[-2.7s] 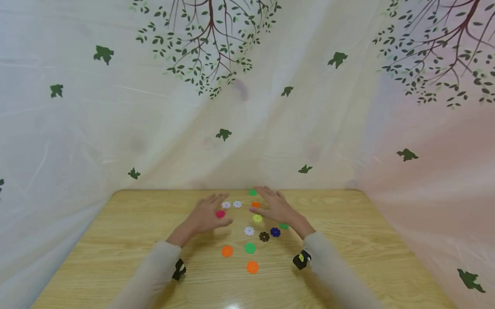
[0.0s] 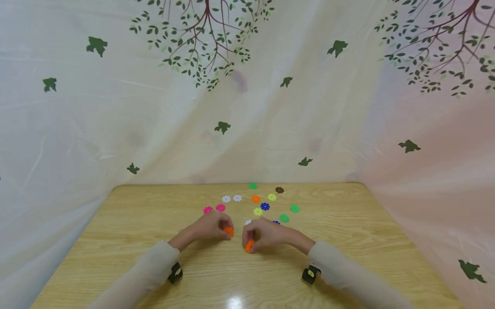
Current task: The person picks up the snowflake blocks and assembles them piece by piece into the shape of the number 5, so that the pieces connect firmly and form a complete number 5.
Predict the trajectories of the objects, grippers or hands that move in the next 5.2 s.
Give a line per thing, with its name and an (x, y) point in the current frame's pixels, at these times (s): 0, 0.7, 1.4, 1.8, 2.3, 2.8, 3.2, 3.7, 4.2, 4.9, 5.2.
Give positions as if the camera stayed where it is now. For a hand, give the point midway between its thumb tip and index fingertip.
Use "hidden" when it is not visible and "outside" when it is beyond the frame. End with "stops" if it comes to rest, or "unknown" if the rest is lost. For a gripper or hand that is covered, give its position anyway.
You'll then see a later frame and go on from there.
orange snowflake block: (230, 232) (231, 206) (237, 194) (236, 194) (238, 194) (239, 195) (240, 195) (240, 198) (240, 198) (234, 195) (232, 194)
orange snowflake block: (250, 246) (250, 210) (247, 194) (248, 194) (247, 193) (247, 195) (247, 195) (247, 197) (246, 198) (244, 196) (240, 193)
left hand: (233, 235) (235, 203) (239, 191) (239, 191) (240, 192) (239, 191) (241, 192) (241, 196) (240, 197) (237, 194) (234, 193)
right hand: (249, 248) (249, 209) (248, 194) (249, 195) (247, 194) (249, 195) (248, 195) (247, 197) (245, 199) (246, 196) (250, 204)

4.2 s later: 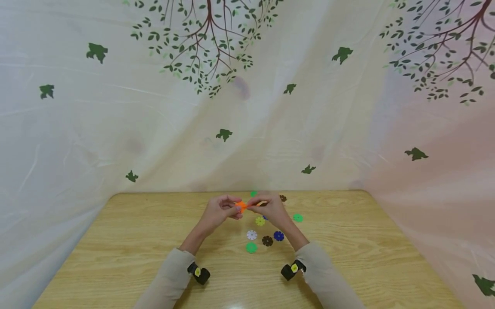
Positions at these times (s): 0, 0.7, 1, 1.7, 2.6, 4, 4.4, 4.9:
orange snowflake block: (241, 206) (236, 203) (233, 202) (234, 203) (234, 204) (231, 199) stops
orange snowflake block: (248, 206) (245, 203) (242, 201) (242, 205) (240, 205) (237, 200) stops
green snowflake block: (251, 248) (251, 248) (251, 248) (251, 247) (251, 247) (253, 203) (251, 195) (249, 198)
left hand: (242, 205) (239, 202) (236, 201) (236, 202) (237, 203) (233, 198) stops
right hand: (247, 207) (248, 204) (252, 212) (252, 244) (250, 247) (254, 200) (252, 191) (250, 194)

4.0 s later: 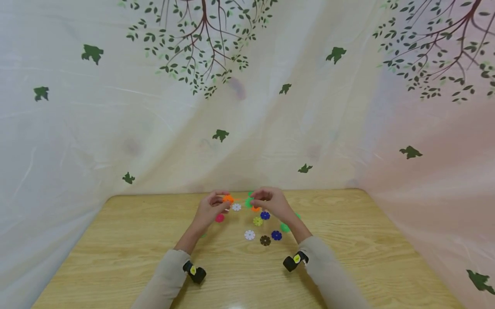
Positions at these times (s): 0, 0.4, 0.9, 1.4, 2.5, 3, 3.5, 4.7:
green snowflake block: (250, 203) (248, 195) (246, 198) (244, 198) (243, 194) (244, 195) (243, 195) (239, 197)
right hand: (251, 200) (249, 191) (247, 194) (246, 194) (245, 191) (246, 192) (245, 193) (244, 198)

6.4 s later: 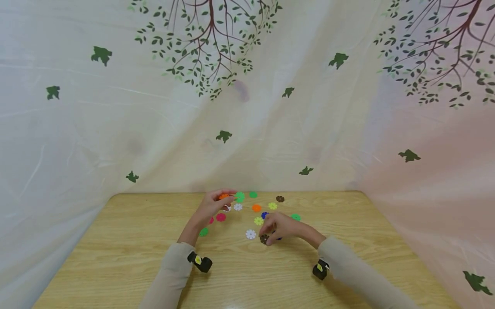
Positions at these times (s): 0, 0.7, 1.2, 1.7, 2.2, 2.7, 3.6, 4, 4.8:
brown snowflake block: (265, 239) (263, 237) (261, 236) (257, 221) (251, 201) (248, 194) (247, 197) stops
right hand: (264, 240) (263, 239) (261, 235) (255, 220) (252, 199) (250, 194) (249, 198) stops

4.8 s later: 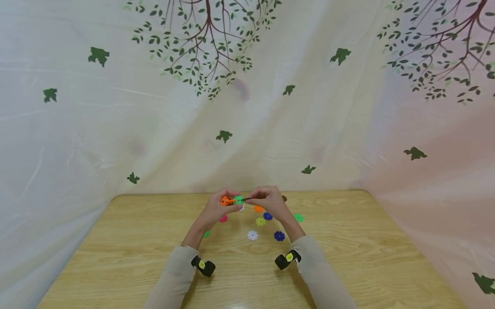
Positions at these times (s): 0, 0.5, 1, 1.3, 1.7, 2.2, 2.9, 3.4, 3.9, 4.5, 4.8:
white snowflake block: (252, 235) (252, 235) (252, 235) (252, 235) (252, 235) (252, 235) (252, 235) (251, 236) (252, 234) (251, 222) (251, 210)
right hand: (247, 200) (245, 200) (245, 203) (249, 209) (254, 222) (252, 231) (250, 235) (251, 237) (250, 235) (250, 219) (251, 207)

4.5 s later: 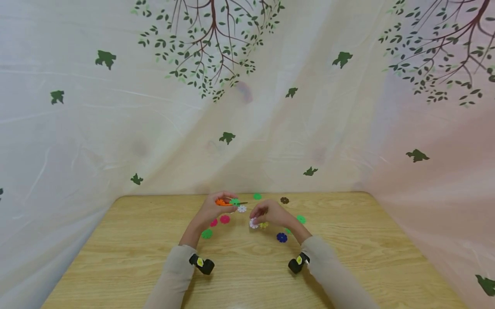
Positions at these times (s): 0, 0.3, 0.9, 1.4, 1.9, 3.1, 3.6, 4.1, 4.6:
white snowflake block: (254, 223) (254, 212) (252, 200) (251, 200) (251, 200) (248, 200) stops
right hand: (252, 220) (253, 209) (253, 197) (252, 198) (252, 198) (249, 197) stops

